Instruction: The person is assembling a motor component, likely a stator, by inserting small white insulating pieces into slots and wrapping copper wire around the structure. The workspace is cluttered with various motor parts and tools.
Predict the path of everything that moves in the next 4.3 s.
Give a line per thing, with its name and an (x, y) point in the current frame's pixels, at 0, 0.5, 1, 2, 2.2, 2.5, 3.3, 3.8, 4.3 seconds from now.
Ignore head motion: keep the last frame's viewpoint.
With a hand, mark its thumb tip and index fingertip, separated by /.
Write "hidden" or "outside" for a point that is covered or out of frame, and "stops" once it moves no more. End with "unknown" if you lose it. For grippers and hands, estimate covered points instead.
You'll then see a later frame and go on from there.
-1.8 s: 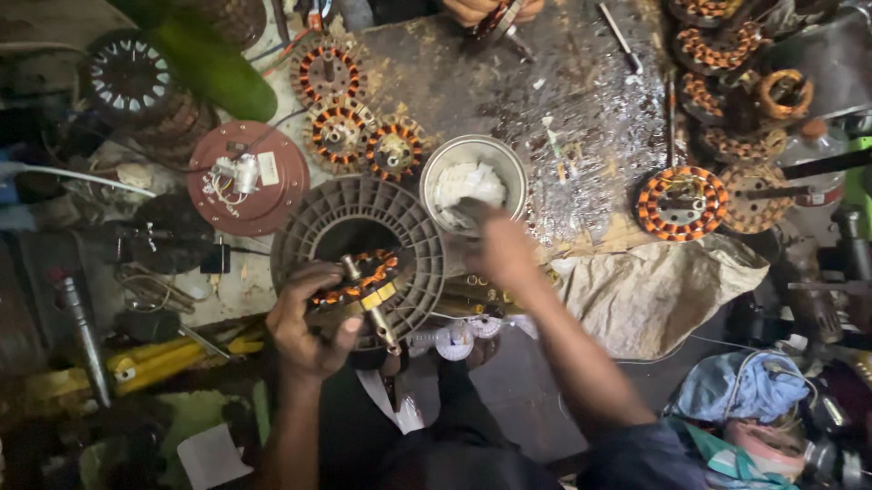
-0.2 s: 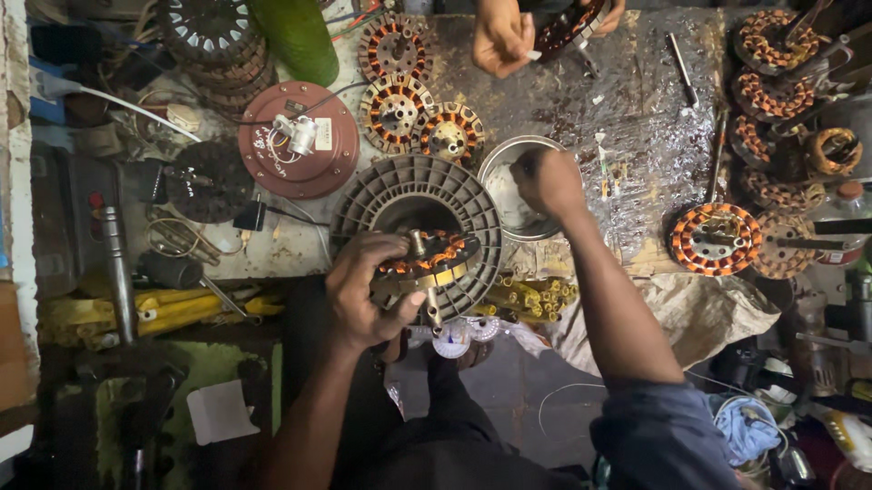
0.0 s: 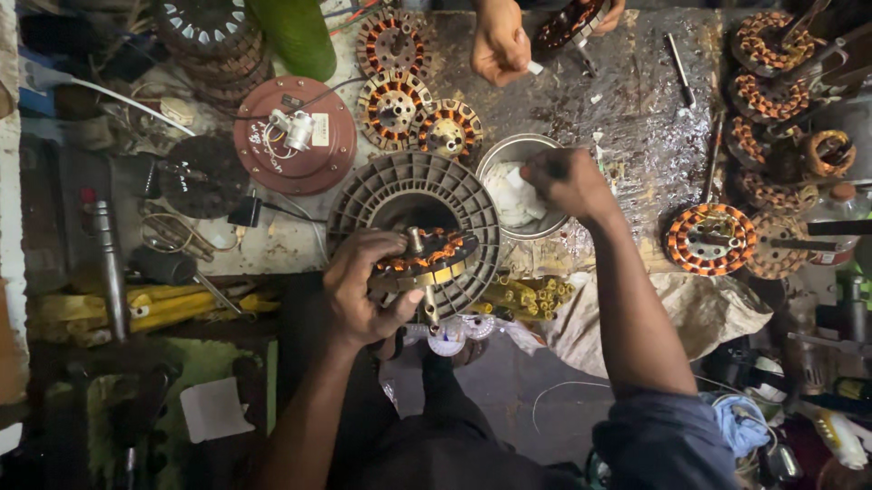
small white insulating piece: hidden (544, 199) (520, 263) (470, 392) (429, 395) (342, 393) (346, 377) stops
left hand: (420, 289)/(397, 247) (416, 285)/(394, 243) (413, 288)/(389, 243) (469, 400)/(465, 393) (418, 398)/(417, 379) (333, 397)/(333, 386) (335, 384)/(335, 374) stops
right hand: (528, 175)/(531, 179) (561, 201)/(557, 202) (495, 239)/(504, 237) (479, 399)/(476, 393) (468, 389)/(463, 380) (497, 191)/(492, 180) (526, 159)/(525, 163) (599, 72)/(592, 69) (594, 81)/(586, 80)

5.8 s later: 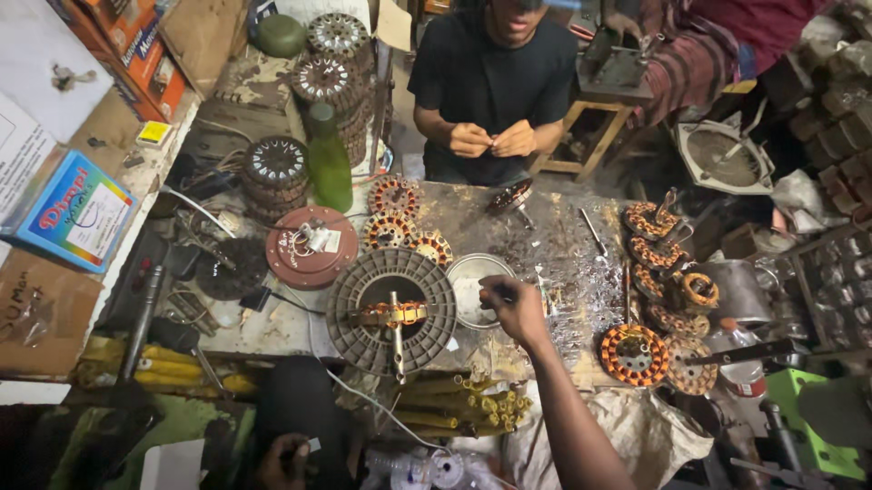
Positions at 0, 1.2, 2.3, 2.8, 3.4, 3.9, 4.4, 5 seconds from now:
copper-wound stator with shaft: (394, 313) (394, 313) (394, 313) (394, 313) (394, 313) (407, 332) stops
small white insulating piece: (315, 445) (363, 468) (419, 461) (413, 449) (435, 394) (416, 345) (415, 344) (411, 340)
left hand: (307, 433)/(307, 429) (366, 455)/(362, 451) (408, 465)/(410, 452) (396, 463)/(401, 441) (414, 400)/(401, 360) (404, 345)/(409, 317) (403, 349)/(412, 319) (409, 346)/(416, 316)
right hand: (487, 294)/(484, 285) (554, 361)/(548, 362) (433, 466)/(426, 455) (425, 455)/(421, 442) (445, 389)/(438, 376) (432, 350)/(428, 346) (428, 349)/(424, 340) (416, 346)/(415, 339)

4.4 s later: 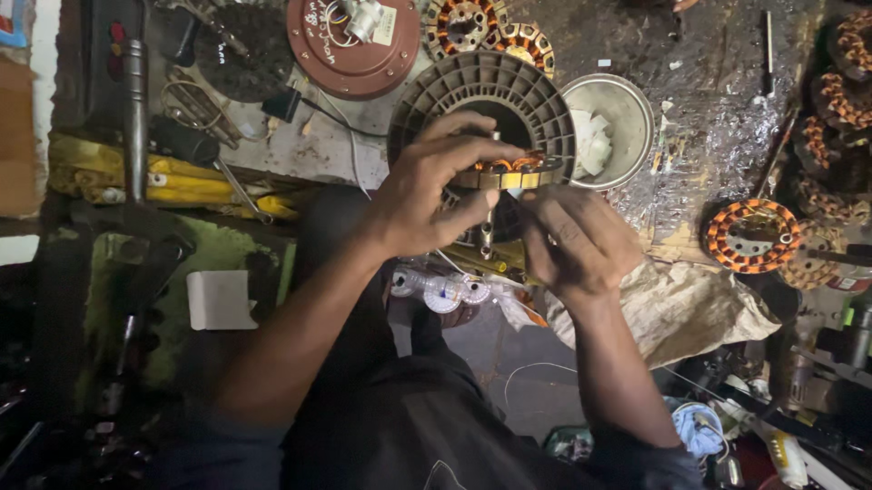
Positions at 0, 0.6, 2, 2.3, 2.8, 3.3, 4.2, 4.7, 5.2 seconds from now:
copper-wound stator with shaft: (496, 173) (496, 169) (495, 174) (498, 170) (487, 162) (485, 142) (488, 154) stops
small white insulating piece: hidden hidden hidden hidden hidden hidden (526, 243) (522, 328) (524, 325)
left hand: (491, 195)/(517, 152) (496, 190)/(521, 147) (510, 198)/(509, 151) (503, 191)/(511, 147) (501, 185)/(501, 149) (471, 154)/(488, 127) (499, 328)/(493, 312) (515, 340)/(519, 319) (514, 341)/(522, 318)
right hand: (532, 203)/(534, 192) (515, 196)/(523, 190) (519, 187)/(551, 152) (523, 187)/(551, 156) (598, 194)/(614, 169) (526, 210)/(521, 183) (536, 249)/(537, 234) (531, 335)/(525, 322) (527, 330)/(520, 323)

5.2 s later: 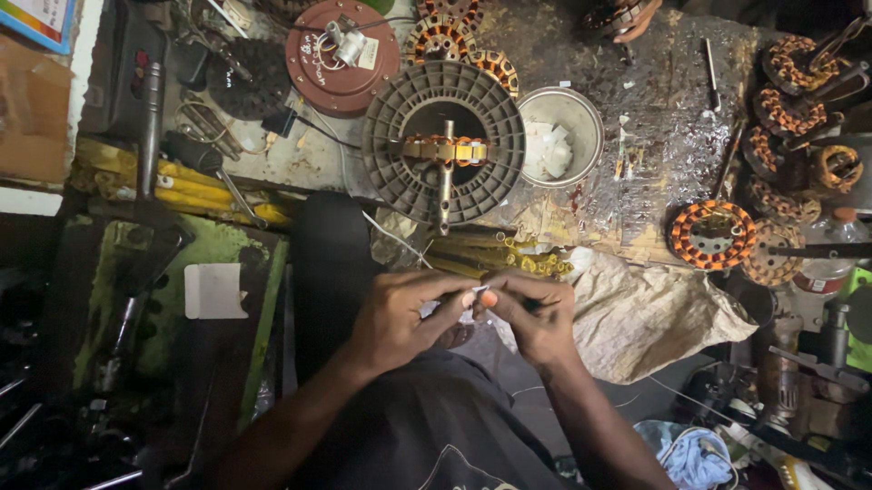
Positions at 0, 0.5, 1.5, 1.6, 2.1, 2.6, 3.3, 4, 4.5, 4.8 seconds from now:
small white insulating piece: (478, 290) (459, 258) (487, 178) (483, 175) (473, 171) hidden hidden hidden hidden hidden
left hand: (466, 300)/(473, 279) (435, 281)/(446, 252) (446, 164)/(461, 136) (451, 170)/(463, 136) (446, 171)/(469, 135) (441, 183)/(462, 141) (440, 186)/(460, 140) (445, 180)/(465, 134) (434, 170)/(463, 133) (433, 163)/(453, 125)
right hand: (484, 298)/(478, 293) (476, 268)/(478, 254) (494, 187)/(505, 182) (492, 185)/(500, 178) (493, 183)/(490, 172) (476, 193)/(478, 174) (461, 192)/(467, 174) (473, 186)/(473, 171) (467, 207)/(455, 163) (456, 178)/(453, 159)

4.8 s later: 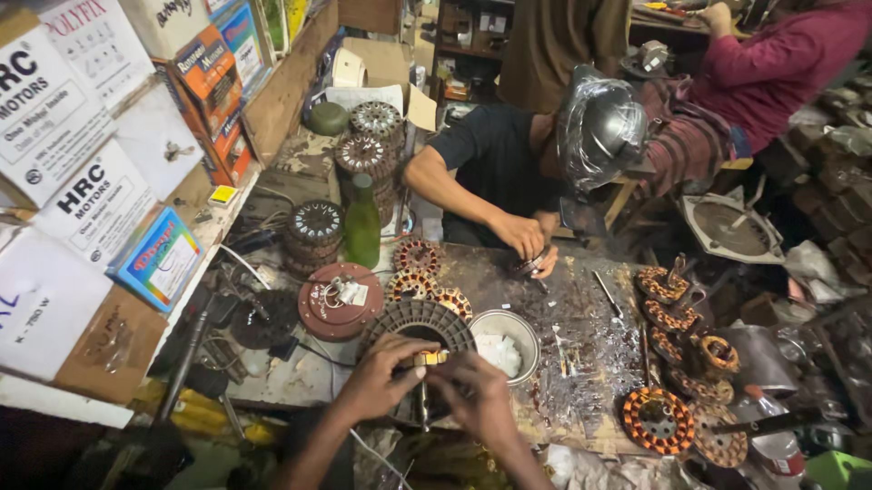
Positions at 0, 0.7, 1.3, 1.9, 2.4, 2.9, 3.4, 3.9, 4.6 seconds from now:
copper-wound stator with shaft: (424, 358) (423, 358) (426, 356) (425, 359) (429, 361) (432, 363) (434, 391) (439, 394) (428, 373)
left hand: (421, 370)/(433, 343) (429, 369)/(424, 351) (434, 375)/(432, 345) (431, 371)/(430, 346) (429, 371)/(431, 350) (435, 372)/(436, 344) (439, 382)/(433, 355) (438, 379)/(435, 353) (437, 372)/(425, 347)
right hand: (438, 381)/(435, 367) (442, 372)/(439, 351) (446, 376)/(445, 362) (443, 371)/(448, 362) (446, 371)/(447, 352) (447, 372)/(451, 346) (447, 381)/(455, 359) (450, 374)/(459, 361) (500, 457)/(500, 427)

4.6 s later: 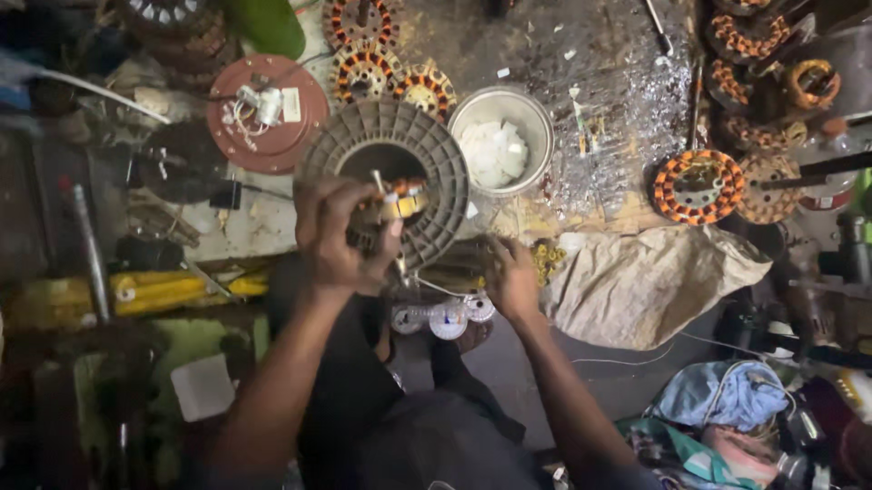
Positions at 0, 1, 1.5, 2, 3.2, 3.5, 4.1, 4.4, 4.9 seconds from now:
small white insulating piece: hidden (480, 329) (499, 348) (471, 354) (455, 353) (445, 351) (419, 348) (402, 340) (413, 343)
left hand: (395, 217)/(368, 186) (475, 344)/(471, 327) (491, 363)/(491, 345) (465, 375)/(464, 353) (437, 333)/(440, 319) (415, 326)/(421, 315) (406, 355)/(403, 345) (388, 338)/(388, 332) (400, 341)/(401, 334)
right hand: (491, 259)/(490, 230) (487, 330)/(487, 322) (502, 355)/(496, 339) (479, 366)/(478, 353) (482, 377)/(484, 361) (483, 381)/(481, 362) (462, 250)/(489, 212) (439, 251)/(461, 207) (521, 346)/(521, 273)

